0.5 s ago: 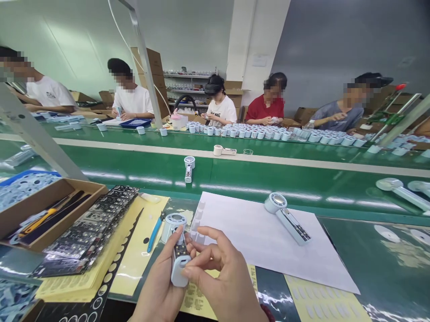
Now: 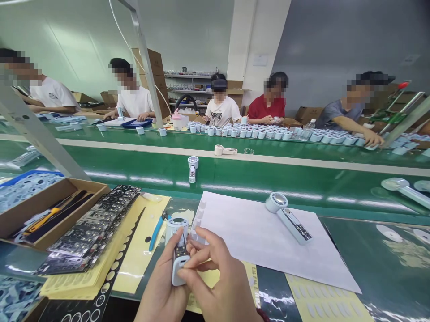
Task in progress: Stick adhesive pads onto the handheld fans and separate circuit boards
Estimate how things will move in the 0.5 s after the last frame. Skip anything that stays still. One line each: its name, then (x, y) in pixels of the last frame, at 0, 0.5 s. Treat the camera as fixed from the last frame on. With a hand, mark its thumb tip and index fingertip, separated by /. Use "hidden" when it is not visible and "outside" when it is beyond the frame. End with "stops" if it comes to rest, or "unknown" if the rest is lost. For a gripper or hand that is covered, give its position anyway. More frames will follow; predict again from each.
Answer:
right hand: (184, 274)/(189, 231) (172, 299)/(195, 227)

